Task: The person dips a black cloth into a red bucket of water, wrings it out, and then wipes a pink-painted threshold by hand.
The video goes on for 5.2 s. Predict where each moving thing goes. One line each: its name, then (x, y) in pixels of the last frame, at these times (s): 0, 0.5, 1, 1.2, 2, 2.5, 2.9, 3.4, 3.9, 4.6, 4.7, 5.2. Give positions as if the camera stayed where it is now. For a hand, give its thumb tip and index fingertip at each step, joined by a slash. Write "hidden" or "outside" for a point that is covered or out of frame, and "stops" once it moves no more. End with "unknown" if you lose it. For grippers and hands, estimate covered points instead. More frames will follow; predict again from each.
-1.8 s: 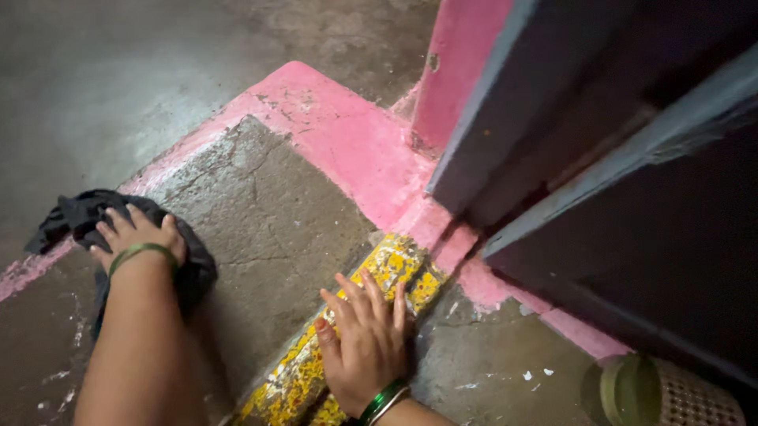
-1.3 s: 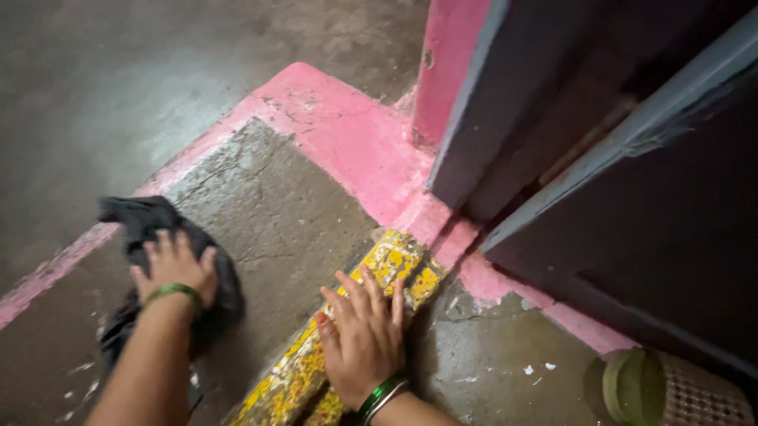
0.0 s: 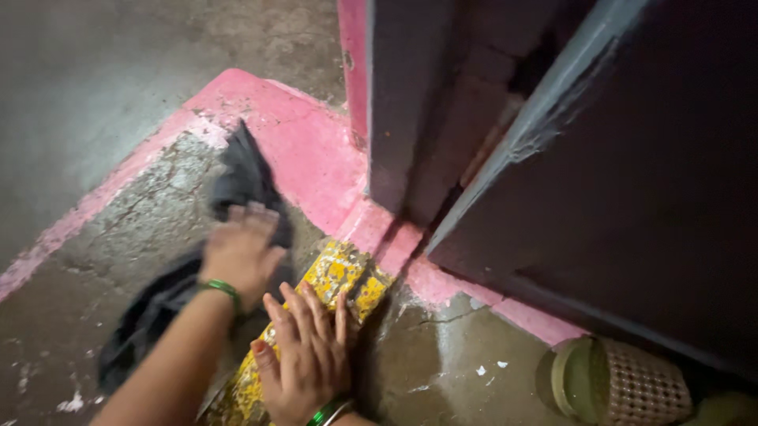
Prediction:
black cloth: (211, 260) (222, 239) (11, 363) outside outside (137, 399) (248, 274) outside outside outside outside outside
left hand: (275, 250)/(264, 211) (282, 209)/(275, 179) (34, 325)/outside outside outside (206, 351)/(130, 353) (323, 284)/(283, 235) outside outside outside outside (209, 376)/(176, 400)
right hand: (256, 343)/(273, 296) (254, 359)/(267, 312) (264, 371)/(270, 329) (273, 374)/(274, 337) (290, 360)/(291, 330) (282, 358)/(288, 326) (286, 361)/(293, 311) (297, 349)/(299, 307) (296, 353)/(299, 316) (284, 362)/(290, 325) (282, 367)/(288, 329) (286, 351)/(291, 319)

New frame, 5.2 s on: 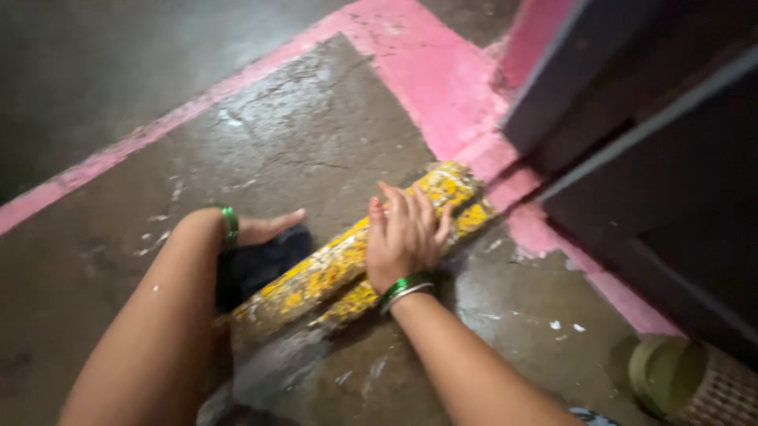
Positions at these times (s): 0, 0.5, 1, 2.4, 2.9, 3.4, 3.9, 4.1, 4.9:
black cloth: (258, 263) (384, 181) (480, 142) outside (540, 310) outside outside outside outside
left hand: (300, 218)/(267, 235) (424, 155)/(417, 171) (502, 146)/(486, 101) outside/(426, 414) (606, 335)/(581, 263) outside/(488, 419) outside outside outside
right hand: (375, 203)/(383, 184) (445, 163)/(430, 153) (624, 123)/(566, 97) (504, 272)/(483, 269) (554, 256)/(532, 240) (502, 257)/(486, 251) (451, 278)/(440, 272) (420, 298)/(410, 293) outside

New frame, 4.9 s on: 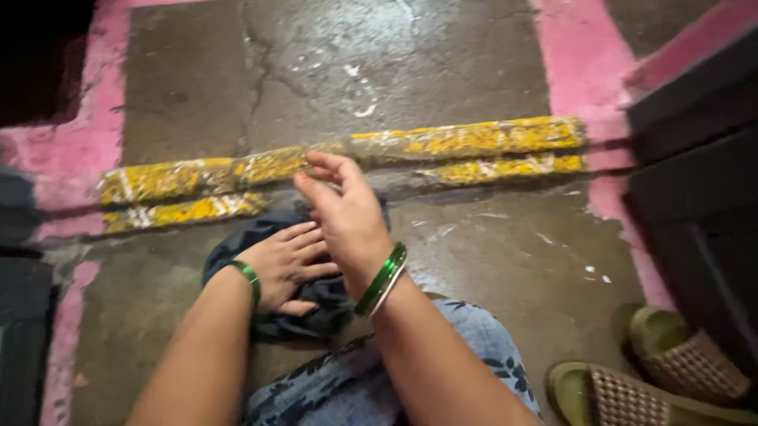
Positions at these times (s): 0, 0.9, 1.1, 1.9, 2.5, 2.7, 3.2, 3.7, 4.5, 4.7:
black cloth: (290, 270) (278, 283) (271, 278) (135, 328) (167, 370) (249, 327) (352, 290) (167, 329) (452, 235) (429, 240)
left hand: (312, 310)/(344, 263) (312, 303)/(331, 259) (311, 296)/(322, 250) (163, 289)/(77, 297) (217, 325)/(137, 333) (303, 296)/(242, 272) (392, 308)/(380, 259) (200, 304)/(147, 297) (496, 266)/(510, 220) (472, 257)/(475, 211)
right hand: (307, 177)/(314, 157) (464, 279)/(491, 238) (464, 279)/(496, 235) (463, 277)/(496, 235) (461, 278)/(499, 236) (462, 280)/(499, 237) (485, 289)/(511, 250) (558, 290)/(613, 289) (581, 202)/(623, 198) (575, 196)/(616, 192)

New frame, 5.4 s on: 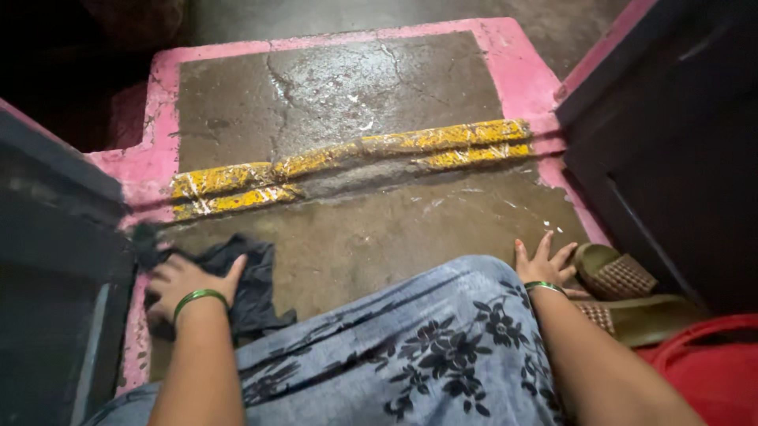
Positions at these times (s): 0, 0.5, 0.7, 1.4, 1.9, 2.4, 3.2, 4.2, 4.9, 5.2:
black cloth: (213, 288) (263, 320) (336, 289) (463, 220) (261, 294) (350, 257) (526, 215) (210, 307) (418, 249) (377, 240)
left hand: (250, 261)/(174, 257) (333, 306)/(264, 289) (408, 292)/(357, 245) (507, 245)/(502, 208) (297, 277)/(264, 252) (413, 254)/(372, 220) (580, 248)/(591, 212) (261, 282)/(218, 273) (466, 274)/(481, 237) (415, 249)/(421, 210)
right hand: (516, 244)/(550, 234) (502, 278)/(560, 246) (501, 288)/(564, 246) (504, 290)/(572, 241) (504, 290)/(570, 243) (504, 290)/(573, 243) (509, 291)/(573, 248) (500, 292)/(567, 246) (495, 296)/(561, 246) (494, 293)/(559, 246)

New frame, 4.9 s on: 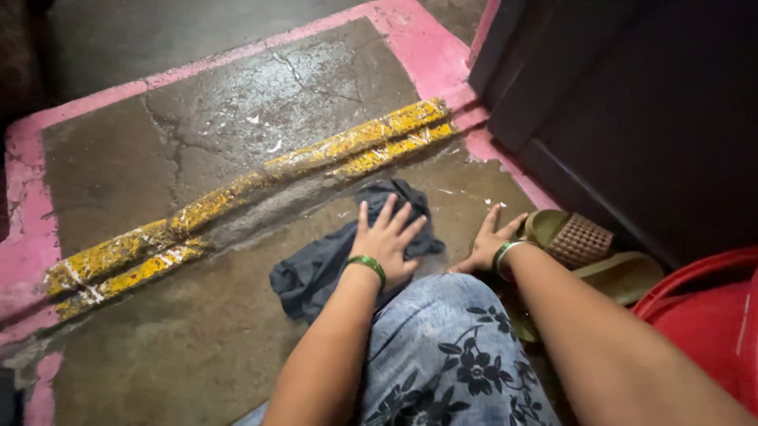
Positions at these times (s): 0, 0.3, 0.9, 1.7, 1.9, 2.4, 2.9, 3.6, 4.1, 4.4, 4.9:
black cloth: (355, 251) (308, 256) (132, 412) (118, 300) (29, 318) (37, 330) (149, 365) (77, 333) (83, 395) outside (213, 341)
left hand: (413, 263)/(418, 219) (351, 253)/(346, 208) (174, 346)/(114, 345) (137, 245)/(80, 224) (40, 264)/outside (41, 285)/outside (171, 317)/(92, 334) (71, 279)/(3, 282) (57, 343)/outside (60, 410)/outside (244, 302)/(186, 300)
right hand: (451, 274)/(503, 203) (449, 271)/(501, 203) (404, 198)/(424, 171) (253, 244)/(253, 225) (251, 249)/(250, 225) (242, 253)/(241, 225) (236, 255)/(239, 225) (242, 242)/(245, 222) (234, 242)/(239, 222) (235, 234)/(241, 213) (242, 206)/(253, 181)

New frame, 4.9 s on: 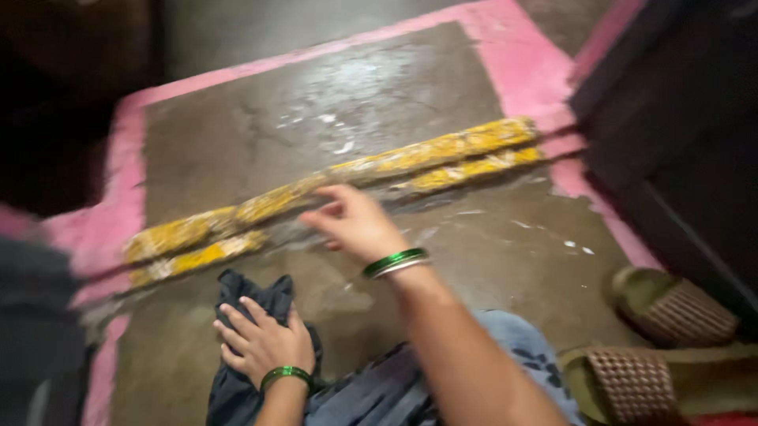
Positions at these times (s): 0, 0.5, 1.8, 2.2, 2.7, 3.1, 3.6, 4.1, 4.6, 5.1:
black cloth: (261, 343) (423, 229) (545, 224) (551, 229) (374, 275) (221, 339) (426, 266) (439, 233) (250, 335) (192, 405)
left hand: (294, 309)/(241, 298) (470, 243)/(438, 190) (624, 288)/(647, 243) (616, 295)/(645, 264) (399, 335)/(424, 299) (255, 380)/(279, 360) (482, 289)/(513, 254) (482, 229)/(489, 192) (263, 324)/(241, 280) (249, 383)/(160, 407)
right hand: (305, 220)/(318, 192) (356, 157)/(358, 145) (502, 126)/(497, 119) (492, 129)/(485, 121) (455, 138)/(450, 134) (432, 138)/(427, 138) (408, 146)/(410, 139) (414, 163)/(424, 141) (398, 163)/(408, 152) (397, 155)/(404, 143)

